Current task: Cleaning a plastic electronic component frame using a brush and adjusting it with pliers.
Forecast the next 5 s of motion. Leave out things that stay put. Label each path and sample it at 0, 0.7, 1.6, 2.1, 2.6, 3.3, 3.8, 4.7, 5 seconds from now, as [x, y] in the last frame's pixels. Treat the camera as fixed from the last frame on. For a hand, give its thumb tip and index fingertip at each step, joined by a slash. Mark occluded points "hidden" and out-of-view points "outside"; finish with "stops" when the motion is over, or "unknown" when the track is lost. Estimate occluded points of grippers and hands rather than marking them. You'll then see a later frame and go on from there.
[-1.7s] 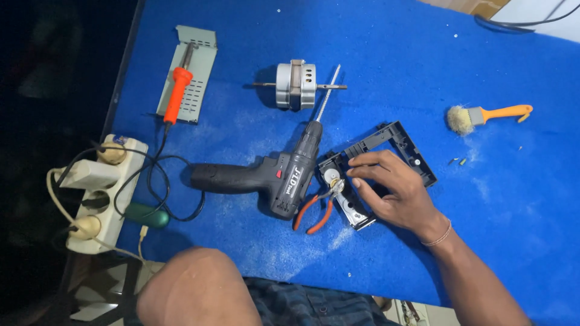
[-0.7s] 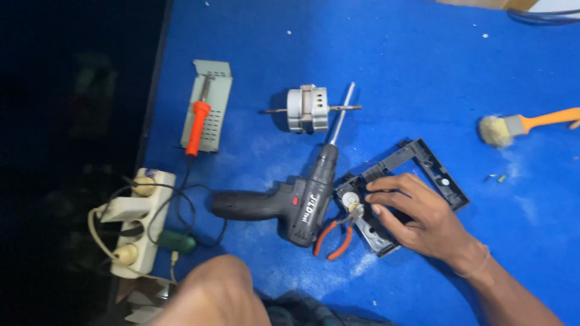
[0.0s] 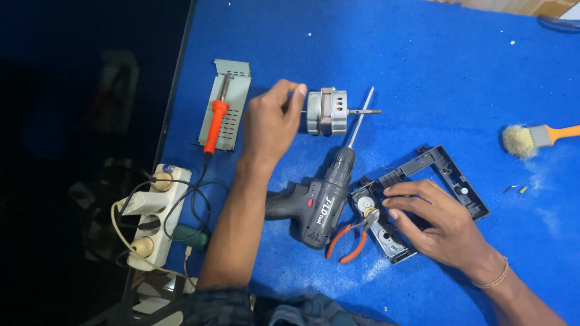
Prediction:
left hand: [304, 91]/[302, 100] [317, 98]/[300, 113] [314, 96]/[294, 126] [317, 100]/[296, 113] [316, 100]/[297, 121] [315, 100]/[296, 123] [314, 100]/[297, 120] [319, 101]/[300, 116] [321, 102]/[310, 93]
right hand: [391, 213]/[387, 206] [390, 211]/[385, 208] [394, 216]/[389, 211] [407, 212]/[404, 205] [552, 157]/[538, 131] [522, 172]/[524, 175] [498, 203]/[498, 192] [511, 167]/[514, 159] [484, 164]/[495, 146]

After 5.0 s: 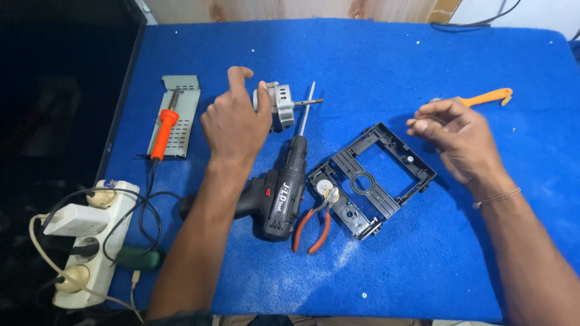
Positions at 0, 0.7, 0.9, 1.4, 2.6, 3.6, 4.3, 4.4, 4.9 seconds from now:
small green component: hidden hidden [410, 126] [381, 154] [374, 157] hidden [386, 151] hidden hidden
left hand: [261, 85]/[250, 78] [347, 137]/[349, 135] [348, 144]/[350, 144] [377, 166]/[376, 147] [369, 157]/[375, 152] [364, 150]/[368, 152] [328, 148]/[333, 128] [334, 144]/[334, 130] [337, 141]/[344, 137]
right hand: [418, 129]/[422, 112] [405, 132]/[414, 116] [417, 125]/[427, 112] [384, 155]/[394, 147] [379, 162]/[377, 158] [387, 158]/[397, 153] [379, 157]/[388, 147] [388, 143]/[395, 140] [436, 113]/[431, 108]

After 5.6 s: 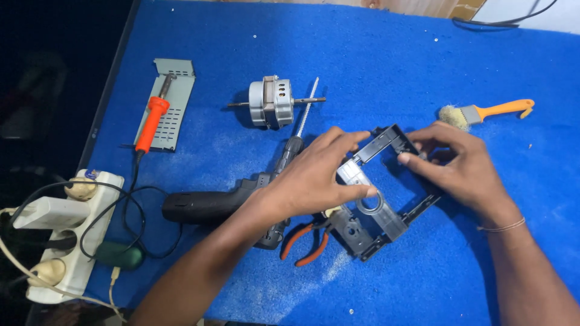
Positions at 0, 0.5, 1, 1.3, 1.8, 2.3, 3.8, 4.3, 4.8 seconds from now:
black plastic component frame: [384, 192] [395, 133] [394, 142] [393, 144] [391, 147] [387, 153] [392, 155] stops
red-handled cutting pliers: [310, 235] [324, 246] stops
left hand: [376, 195]/[368, 134] [369, 157]/[366, 112] [361, 162]/[383, 169] [346, 164]/[366, 165] [344, 163]/[359, 164] [343, 169]/[351, 176] [356, 185]/[351, 190] [353, 183]/[349, 190] [350, 185]/[350, 186]
right hand: [401, 159]/[403, 141] [446, 121]/[447, 113] [442, 134]/[431, 100] [434, 139]/[436, 104] [435, 133]/[436, 105] [431, 131]/[429, 108] [440, 133]/[431, 108] stops

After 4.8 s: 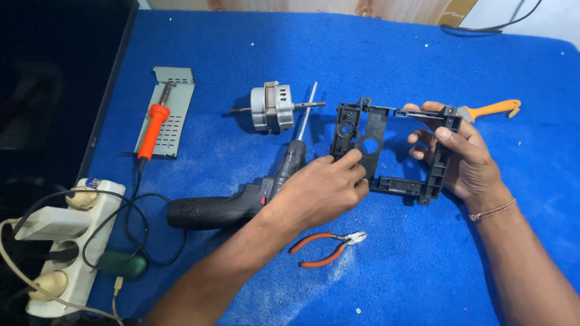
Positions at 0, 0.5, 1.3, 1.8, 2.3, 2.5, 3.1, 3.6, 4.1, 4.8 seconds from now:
black plastic component frame: [392, 150] [391, 153] [388, 158] [386, 159] [386, 159] [385, 161] [381, 159] [381, 159] [384, 159] [403, 154]
left hand: [351, 186]/[350, 187] [362, 196]/[349, 191] [354, 183]/[351, 188] [365, 194]/[354, 188] [364, 195]/[352, 189] [374, 194]/[359, 188] [328, 121]/[322, 99] [334, 123]/[336, 119] [339, 130]/[335, 140] [332, 128]/[337, 121]
right hand: [438, 132]/[425, 108] [439, 135]/[423, 109] [433, 148]/[415, 114] [432, 149]/[416, 116] [429, 153]/[413, 115] [427, 154]/[412, 116] [424, 153]/[408, 116] [423, 152]/[409, 115] [427, 136]/[407, 117] [440, 125]/[426, 111]

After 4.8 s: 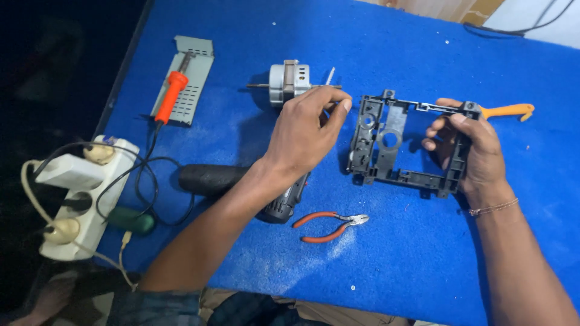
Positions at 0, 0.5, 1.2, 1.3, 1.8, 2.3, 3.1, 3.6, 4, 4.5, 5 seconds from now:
black plastic component frame: [411, 144] [416, 143] [395, 144] [392, 147] [379, 161] [380, 160] [378, 157] [374, 163] [390, 160] [400, 159] [402, 158]
orange-handled brush: [489, 112] [489, 112] [489, 112] [489, 112] [489, 112] [489, 127] [387, 158] [328, 109] [346, 120] [375, 154] [371, 165]
left hand: [347, 106]/[353, 101] [269, 110]/[273, 111] [311, 135]/[291, 138] [319, 133]/[301, 119] [358, 143]/[358, 127] [359, 131]/[361, 127] [386, 174]/[391, 142] [326, 101]/[327, 108] [349, 124]/[355, 117] [384, 166]/[384, 151] [385, 171]/[369, 172]
right hand: [451, 117]/[439, 103] [458, 115]/[446, 102] [459, 106]/[446, 138] [462, 105]/[438, 139] [502, 95]/[499, 104] [477, 121]/[480, 123] [393, 178]/[401, 155] [403, 139]/[413, 133] [424, 132]/[449, 129] [433, 139]/[460, 132] [436, 133]/[467, 131]

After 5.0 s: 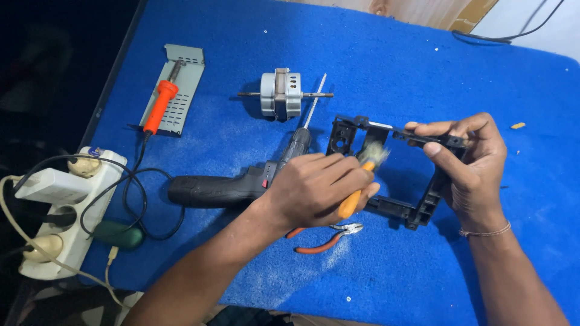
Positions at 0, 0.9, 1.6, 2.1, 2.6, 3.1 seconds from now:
black plastic component frame: [393, 172] [398, 166] [389, 157] [382, 160] [380, 160] [386, 159]
orange-handled brush: [362, 177] [365, 171] [359, 174] [377, 194] [363, 190] [350, 178]
left hand: [377, 185]/[360, 186] [385, 185]/[371, 173] [375, 178]/[352, 188] [393, 216]/[385, 203] [376, 208]/[370, 196] [367, 176]/[344, 189]
right hand: [428, 144]/[458, 142] [434, 151]/[458, 140] [440, 151]/[456, 140] [436, 170]/[452, 156] [433, 170]/[452, 155] [437, 162]/[454, 149]

